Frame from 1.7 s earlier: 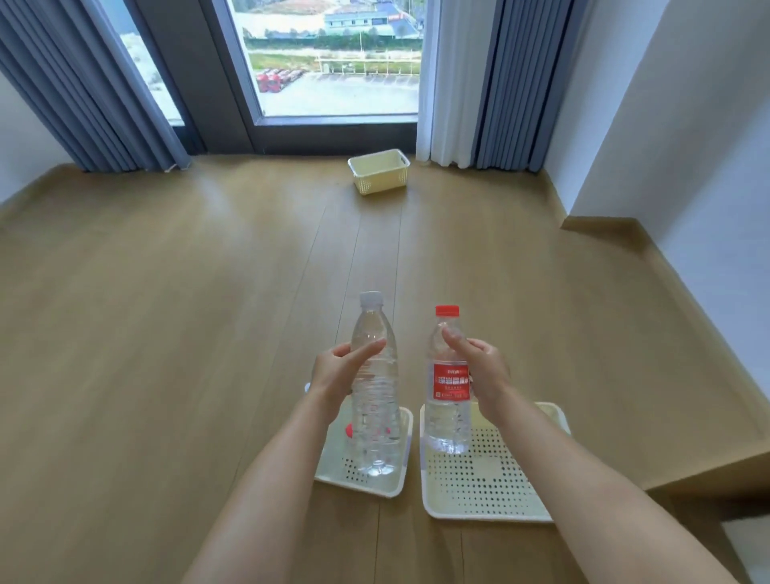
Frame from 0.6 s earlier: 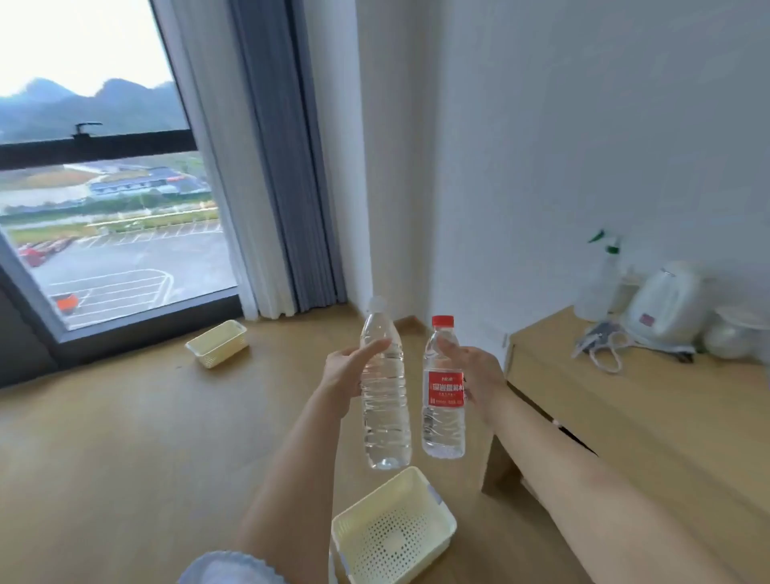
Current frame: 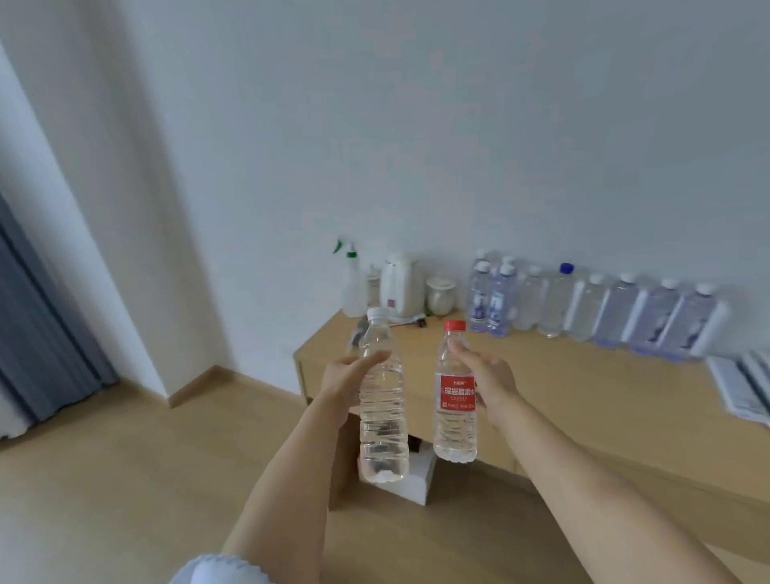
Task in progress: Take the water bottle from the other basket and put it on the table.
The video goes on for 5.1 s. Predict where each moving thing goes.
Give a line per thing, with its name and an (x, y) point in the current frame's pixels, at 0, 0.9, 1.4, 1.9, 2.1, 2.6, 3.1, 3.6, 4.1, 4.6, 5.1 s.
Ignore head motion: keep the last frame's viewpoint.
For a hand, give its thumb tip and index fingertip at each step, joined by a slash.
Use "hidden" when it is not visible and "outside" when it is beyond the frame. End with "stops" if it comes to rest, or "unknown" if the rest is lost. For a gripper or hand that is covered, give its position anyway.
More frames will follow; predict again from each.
clear bottle with green-and-white cap: (383, 400) (564, 342) (549, 300) (544, 296) (542, 294) (541, 296) (546, 296) (546, 296) hidden hidden hidden
small red-capped bottle with red label: (456, 393) (627, 345) (586, 304) (570, 305) (565, 305) (564, 307) (573, 303) (573, 303) hidden hidden hidden
left hand: (392, 353)/(382, 364) (579, 312)/(561, 324) (564, 286)/(549, 290) (557, 294)/(540, 295) (554, 292)/(534, 293) (554, 294)/(530, 291) (541, 278)/(531, 282) (429, 344)/(396, 338) (293, 520)/(241, 522) outside outside
right hand: (446, 344)/(447, 362) (614, 313)/(616, 324) (581, 283)/(592, 290) (563, 296)/(577, 295) (558, 298)/(571, 298) (556, 301)/(568, 300) (547, 279)/(546, 263) (448, 334)/(435, 315) (332, 462)/(314, 432) outside outside

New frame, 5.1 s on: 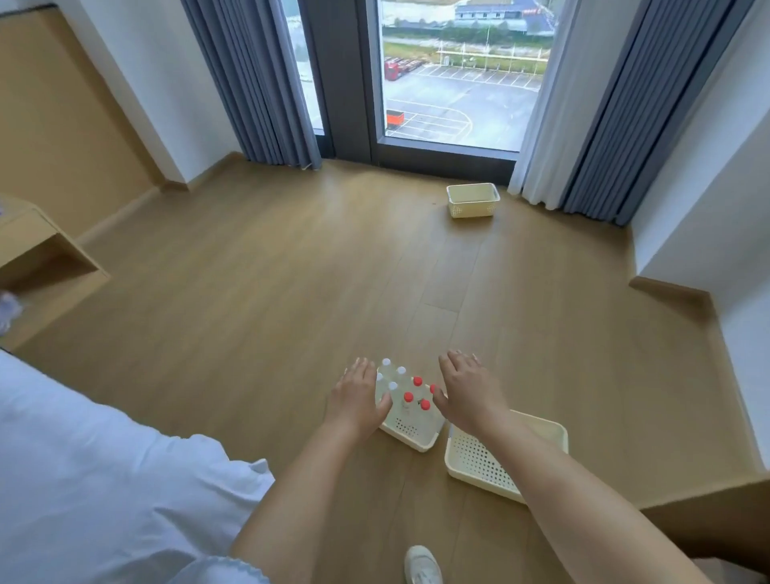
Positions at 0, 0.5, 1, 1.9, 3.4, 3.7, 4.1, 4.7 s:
white-capped bottle with red-and-white label: (372, 402) (372, 402) (372, 402) (369, 400) (371, 419) (378, 399) (391, 326) (462, 256)
clear bottle with green-and-white cap: (387, 410) (387, 410) (387, 410) (385, 411) (401, 415) (406, 393) (434, 329) (530, 276)
left hand: (387, 384)/(371, 352) (353, 389)/(345, 369) (365, 415)/(356, 401) (377, 409)/(371, 392) (371, 402)/(382, 396) (379, 376)/(388, 375) (392, 296)/(404, 302) (478, 198)/(490, 219)
right hand: (434, 381)/(440, 352) (412, 392)/(411, 370) (389, 415)/(394, 397) (377, 414)/(390, 399) (398, 397)/(395, 391) (404, 373)/(402, 372) (435, 297)/(429, 302) (547, 216)/(533, 233)

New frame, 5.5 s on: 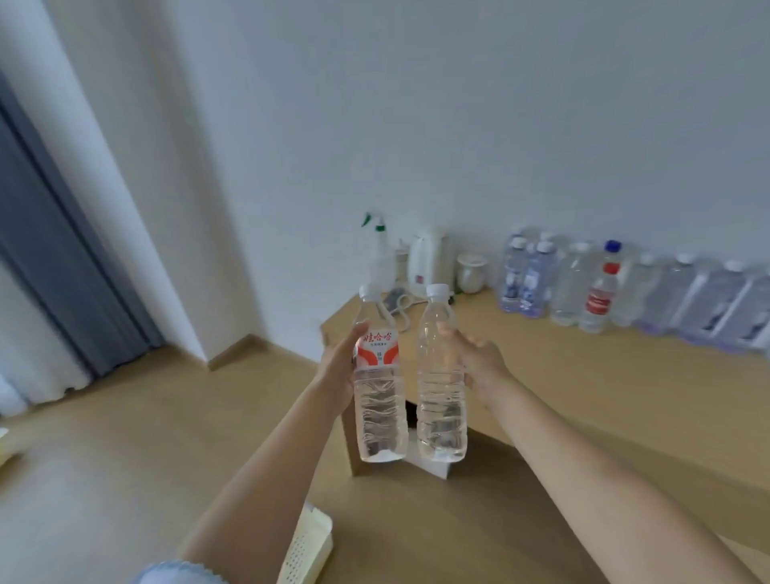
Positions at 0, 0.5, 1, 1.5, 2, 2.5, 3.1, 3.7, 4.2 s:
white-capped bottle with red-and-white label: (378, 377) (601, 334) (656, 308) (667, 291) (668, 279) (664, 282) (677, 264) hidden hidden
clear bottle with green-and-white cap: (440, 377) (670, 347) (707, 338) (717, 314) (695, 297) (695, 298) (718, 283) hidden hidden
left hand: (375, 321)/(379, 332) (598, 295)/(589, 302) (671, 291)/(648, 286) (681, 294)/(652, 287) (680, 290)/(651, 282) (675, 291)/(644, 280) (627, 278)/(597, 266) (455, 400)/(416, 395) outside
right hand: (434, 324)/(432, 339) (667, 304)/(690, 319) (711, 302)/(718, 311) (707, 300)/(733, 300) (682, 292)/(706, 288) (683, 290)/(703, 286) (639, 283)/(631, 259) (489, 373)/(465, 345) outside/(294, 563)

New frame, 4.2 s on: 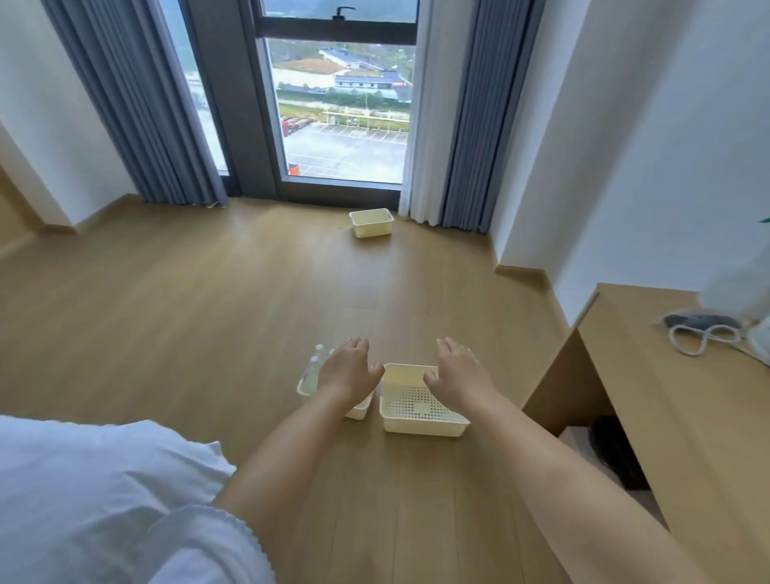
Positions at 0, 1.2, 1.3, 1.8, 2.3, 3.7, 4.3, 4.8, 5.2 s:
ribbed clear bottle with red cap: (343, 384) (343, 384) (343, 384) (343, 384) (342, 384) (342, 377) (337, 388) (340, 351) (366, 257)
ribbed clear bottle with red cap: (358, 387) (358, 387) (358, 387) (358, 387) (358, 386) (374, 372) (364, 389) (373, 342) (406, 259)
left hand: (379, 358)/(365, 347) (322, 302)/(316, 294) (321, 317)/(314, 310) (333, 382)/(326, 374) (343, 382)/(335, 375) (340, 364)/(341, 361) (336, 359)/(342, 361) (341, 314)/(345, 322) (373, 210)/(374, 221)
right hand: (430, 366)/(439, 335) (362, 307)/(368, 302) (363, 318)/(370, 311) (354, 382)/(362, 369) (347, 386)/(356, 371) (375, 356)/(371, 359) (361, 366)/(352, 373) (372, 317)/(364, 326) (406, 224)/(399, 241)

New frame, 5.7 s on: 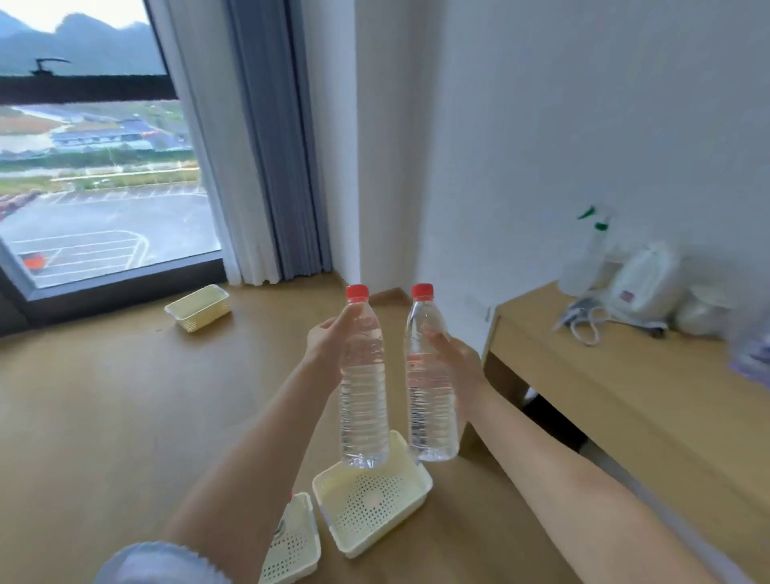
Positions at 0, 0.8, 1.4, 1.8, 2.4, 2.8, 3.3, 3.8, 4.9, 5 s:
ribbed clear bottle with red cap: (362, 379) outside outside outside outside outside outside outside hidden hidden
ribbed clear bottle with red cap: (430, 376) outside outside outside outside outside outside outside hidden hidden
left hand: (367, 308)/(368, 321) outside outside outside outside outside outside outside outside outside
right hand: (420, 325)/(416, 340) outside outside outside outside outside outside outside outside/(589, 510) outside/(537, 537)

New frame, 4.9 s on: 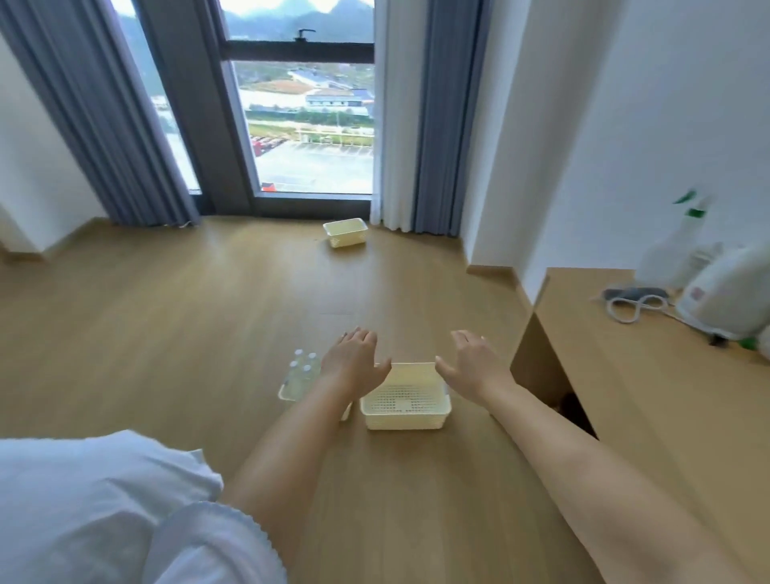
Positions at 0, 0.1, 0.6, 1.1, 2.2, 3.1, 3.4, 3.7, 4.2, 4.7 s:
clear bottle with white cap: (295, 378) (295, 378) (295, 378) (295, 378) (295, 378) (294, 380) (286, 377) (278, 362) (289, 381) (292, 332)
clear bottle with white cap: (308, 380) (308, 380) (308, 380) (308, 380) (308, 380) (309, 383) (311, 382) (313, 366) (312, 380) (319, 333)
left hand: (389, 354)/(373, 344) (349, 354)/(335, 347) (266, 320)/(254, 310) (256, 282)/(245, 274) (286, 387)/(277, 378) (299, 384)/(291, 368) (291, 379)/(286, 369) (278, 356)/(276, 353) (290, 362)/(297, 366) (293, 315)/(300, 318)
right hand: (436, 354)/(453, 329) (396, 352)/(413, 327) (298, 319)/(311, 307) (281, 277)/(290, 273) (303, 383)/(312, 373) (302, 385)/(313, 373) (304, 382)/(314, 376) (311, 354)/(319, 354) (316, 355)/(305, 361) (317, 310)/(312, 321)

